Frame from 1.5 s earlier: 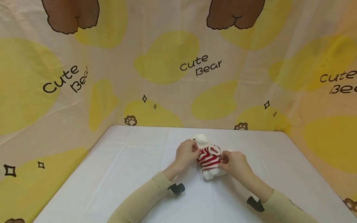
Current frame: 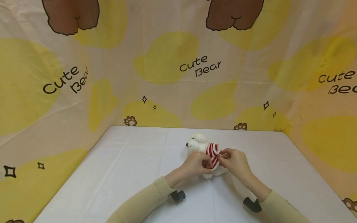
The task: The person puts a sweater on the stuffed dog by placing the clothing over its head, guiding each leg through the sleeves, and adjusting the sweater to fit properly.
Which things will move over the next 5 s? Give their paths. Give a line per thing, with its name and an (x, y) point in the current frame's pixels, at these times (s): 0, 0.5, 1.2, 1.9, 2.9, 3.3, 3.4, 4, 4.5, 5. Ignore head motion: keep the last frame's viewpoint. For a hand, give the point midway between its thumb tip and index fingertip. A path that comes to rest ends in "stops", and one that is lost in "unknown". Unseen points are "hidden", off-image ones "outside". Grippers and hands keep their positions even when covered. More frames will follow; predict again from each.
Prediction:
left hand: (210, 170) (214, 151) (208, 147) (203, 151) (206, 161) (209, 160) stops
right hand: (217, 157) (216, 157) (216, 156) (214, 145) (213, 153) (215, 152) stops

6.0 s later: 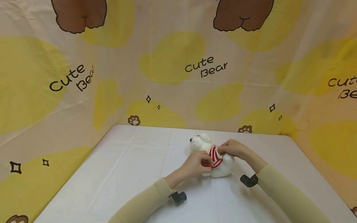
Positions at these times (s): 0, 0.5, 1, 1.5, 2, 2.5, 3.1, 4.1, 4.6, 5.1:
red and white striped sweater: (215, 156) (215, 155) (215, 155) (216, 157) (212, 158) (209, 159) (206, 158) stops
left hand: (210, 169) (211, 164) (213, 163) (213, 168) (207, 169) (201, 168) (197, 166) (201, 147) stops

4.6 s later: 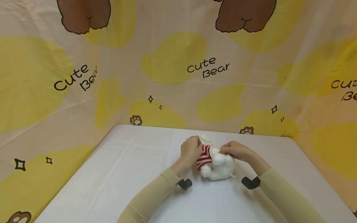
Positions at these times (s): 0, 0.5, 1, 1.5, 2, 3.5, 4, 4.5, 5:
red and white striped sweater: (205, 157) (205, 156) (204, 156) (205, 155) (206, 149) (216, 154) (214, 153) (207, 154) (208, 155)
left hand: (199, 146) (199, 148) (195, 155) (204, 161) (200, 152) (211, 158) (211, 159) (198, 143) (200, 151)
right hand: (220, 154) (220, 154) (219, 153) (215, 146) (217, 151) unknown

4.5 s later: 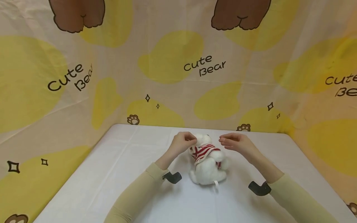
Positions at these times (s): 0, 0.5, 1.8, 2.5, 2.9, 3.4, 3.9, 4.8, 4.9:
left hand: (196, 142) (198, 150) (203, 148) (195, 143) (196, 154) (200, 152) (204, 150) (207, 154) (206, 154)
right hand: (219, 140) (212, 154) (214, 155) (221, 159) (219, 156) (212, 152) stops

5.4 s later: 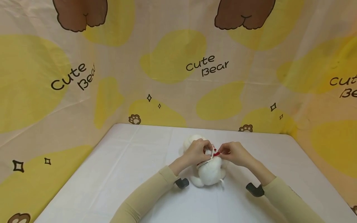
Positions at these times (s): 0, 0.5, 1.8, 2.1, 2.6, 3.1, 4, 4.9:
red and white striped sweater: (212, 154) (211, 156) (209, 157) (208, 158) (206, 158) (206, 159) (207, 159) (211, 158)
left hand: (209, 154) (207, 151) (206, 151) (204, 150) (203, 149) (209, 149) (198, 148) (201, 148)
right hand: (218, 156) (223, 163) (219, 162) (219, 165) (218, 166) (216, 162) (213, 160) (209, 154)

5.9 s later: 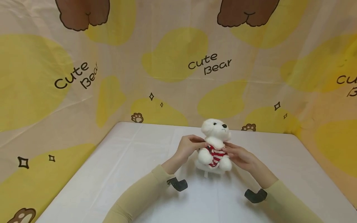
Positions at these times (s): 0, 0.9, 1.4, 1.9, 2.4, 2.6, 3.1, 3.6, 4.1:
white stuffed dog: (214, 148) (212, 147) (211, 139) (210, 148) (208, 153) (207, 154) (206, 153) (208, 153) (205, 151)
red and white striped sweater: (216, 155) (211, 156) (209, 148) (208, 157) (208, 162) (207, 162) (207, 163) (209, 162) (208, 157)
left hand: (204, 143) (200, 147) (198, 143) (195, 150) (192, 155) (192, 156) (188, 137) (205, 140) (197, 133)
right hand: (220, 146) (219, 152) (218, 146) (218, 153) (219, 158) (219, 159) (216, 140) (208, 139) (215, 142)

